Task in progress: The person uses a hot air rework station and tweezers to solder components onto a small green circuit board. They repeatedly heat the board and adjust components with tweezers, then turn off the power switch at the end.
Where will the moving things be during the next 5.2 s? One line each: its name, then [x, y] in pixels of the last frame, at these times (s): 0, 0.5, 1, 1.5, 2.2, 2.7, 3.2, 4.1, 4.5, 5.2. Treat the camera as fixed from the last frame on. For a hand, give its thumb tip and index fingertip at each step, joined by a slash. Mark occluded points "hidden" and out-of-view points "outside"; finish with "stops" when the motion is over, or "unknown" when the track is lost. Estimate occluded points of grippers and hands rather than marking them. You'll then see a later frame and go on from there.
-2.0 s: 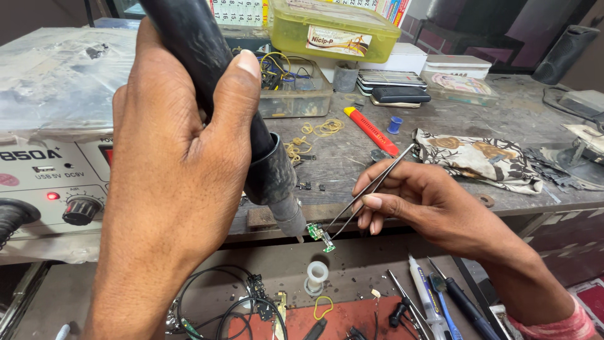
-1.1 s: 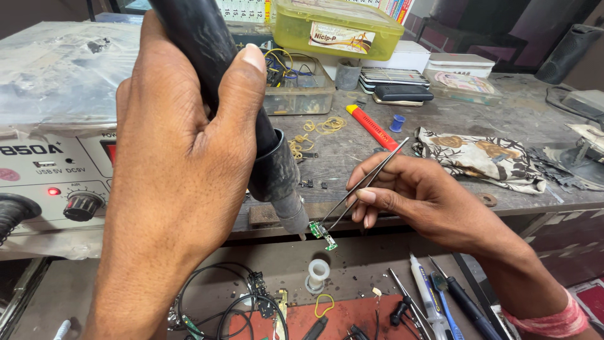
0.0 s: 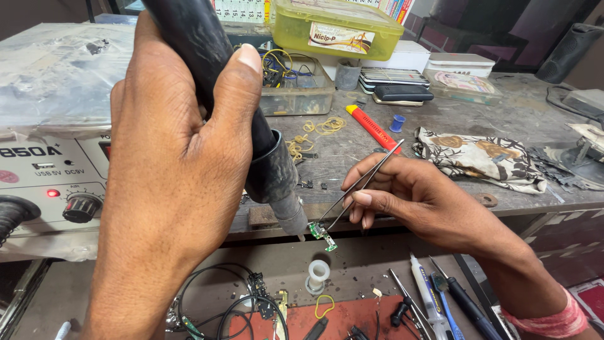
black hot air gun handpiece: [210, 68] [210, 67] [201, 67] [172, 60] [172, 63] [154, 64] stops
metal tweezers: [363, 181] [362, 181] [365, 179] [384, 190] [376, 188] [392, 203] [389, 210] [397, 211] [391, 209] [392, 217]
left hand: [247, 53]/[221, 34] [247, 53]/[221, 34] [240, 51]/[213, 34] [208, 43]/[182, 32] [202, 47]/[176, 45] [188, 35]/[157, 45] [185, 40]/[155, 46] [180, 40]/[146, 20] [181, 38]/[144, 18] [184, 40]/[151, 20]
right hand: [361, 195]/[347, 190] [359, 195]/[344, 189] [364, 186]/[350, 181] [380, 205]/[370, 193] [376, 193]/[366, 186] [391, 208]/[383, 200] [387, 213]/[378, 206] [401, 212]/[388, 202] [395, 212]/[384, 202] [388, 220]/[382, 216]

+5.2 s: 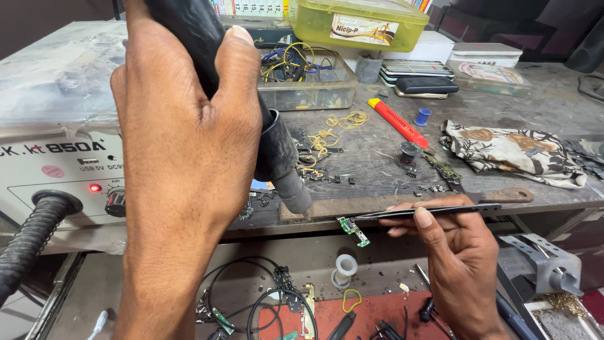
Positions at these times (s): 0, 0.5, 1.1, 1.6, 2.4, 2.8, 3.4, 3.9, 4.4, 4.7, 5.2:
black hot air gun handpiece: [208, 57] [206, 53] [204, 54] [204, 55] [203, 55] [203, 54] [233, 64] [253, 72] [292, 83] stops
metal tweezers: [425, 212] [424, 215] [425, 217] [425, 218] [426, 226] [429, 225] [428, 224] [431, 227] [432, 228] [428, 227] [427, 228]
left hand: [237, 31]/[203, 12] [235, 28]/[201, 25] [230, 33]/[202, 29] [233, 31]/[207, 28] [231, 31]/[201, 18] [234, 29]/[205, 20] [263, 39]/[225, 21] [283, 50]/[243, 24] [318, 66]/[275, 39] [321, 68]/[276, 28] [318, 67]/[278, 40]
right hand: [420, 214]/[413, 210] [412, 219]/[410, 210] [413, 220]/[412, 212] [413, 222]/[412, 213] [408, 230]/[409, 219] [411, 229]/[414, 218] [407, 228]/[412, 218] [411, 231]/[415, 220] [413, 233]/[415, 221] [409, 232]/[412, 220] [408, 233]/[413, 220]

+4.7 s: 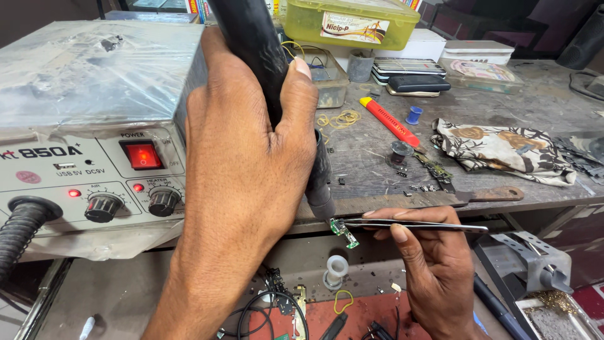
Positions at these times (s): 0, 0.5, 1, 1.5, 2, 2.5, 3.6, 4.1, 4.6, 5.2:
black hot air gun handpiece: [273, 82] [272, 81] [273, 83] [273, 81] [281, 86] [284, 87] [296, 92] stops
left hand: [299, 64]/[253, 22] [297, 63]/[256, 35] [299, 66]/[259, 40] [299, 62]/[260, 36] [307, 69]/[266, 46] [311, 72]/[271, 51] [319, 80]/[277, 58] [322, 83]/[278, 59] stops

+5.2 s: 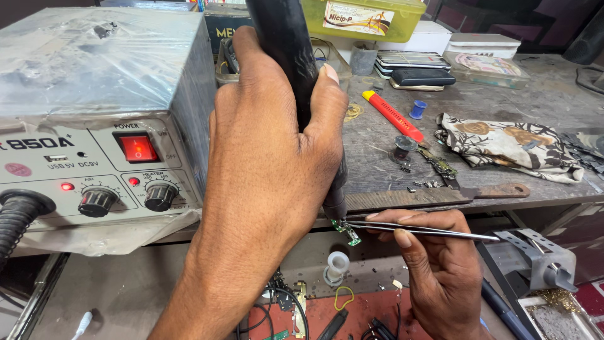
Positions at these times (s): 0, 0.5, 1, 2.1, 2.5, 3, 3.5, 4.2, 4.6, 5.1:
black hot air gun handpiece: [303, 84] [304, 85] [294, 81] [305, 84] [296, 80] [292, 79] [275, 73] [278, 74] stops
left hand: [329, 71]/[282, 52] [331, 71]/[281, 50] [321, 67]/[278, 47] [332, 72]/[279, 49] [324, 68]/[278, 49] [319, 62]/[273, 46] [302, 58]/[263, 46] [304, 59]/[258, 41] [305, 61]/[261, 43] [304, 62]/[264, 46]
right hand: [401, 234]/[406, 221] [401, 234]/[406, 221] [401, 235]/[406, 223] [401, 235]/[406, 223] [402, 234]/[407, 222] [403, 234]/[409, 222] [413, 235]/[421, 223] [402, 240]/[410, 226] [401, 240]/[409, 228] [408, 237]/[419, 224]

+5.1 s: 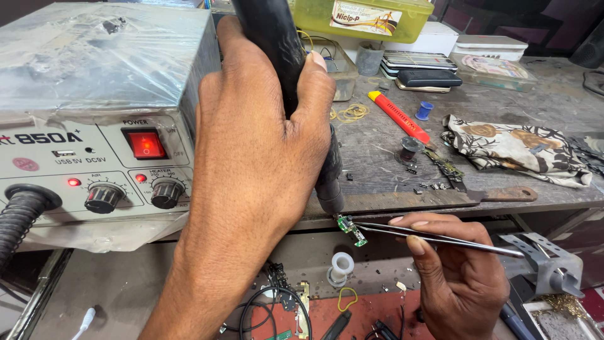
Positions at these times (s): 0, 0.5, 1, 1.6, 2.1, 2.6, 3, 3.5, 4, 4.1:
black hot air gun handpiece: [290, 73] [291, 73] [294, 75] [304, 80] stops
left hand: [315, 59]/[274, 43] [318, 58]/[273, 42] [320, 61]/[278, 37] [328, 65]/[280, 45] stops

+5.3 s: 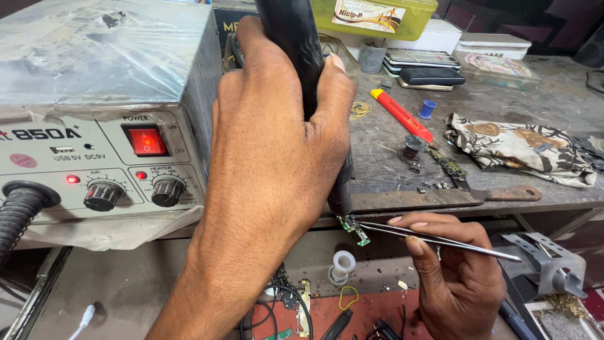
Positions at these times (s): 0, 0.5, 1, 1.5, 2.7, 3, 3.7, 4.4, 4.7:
left hand: [333, 62]/[273, 34] [335, 59]/[274, 33] [333, 64]/[277, 39] [332, 60]/[276, 35] [333, 61]/[279, 37] [336, 60]/[281, 35] [337, 61]/[282, 36] stops

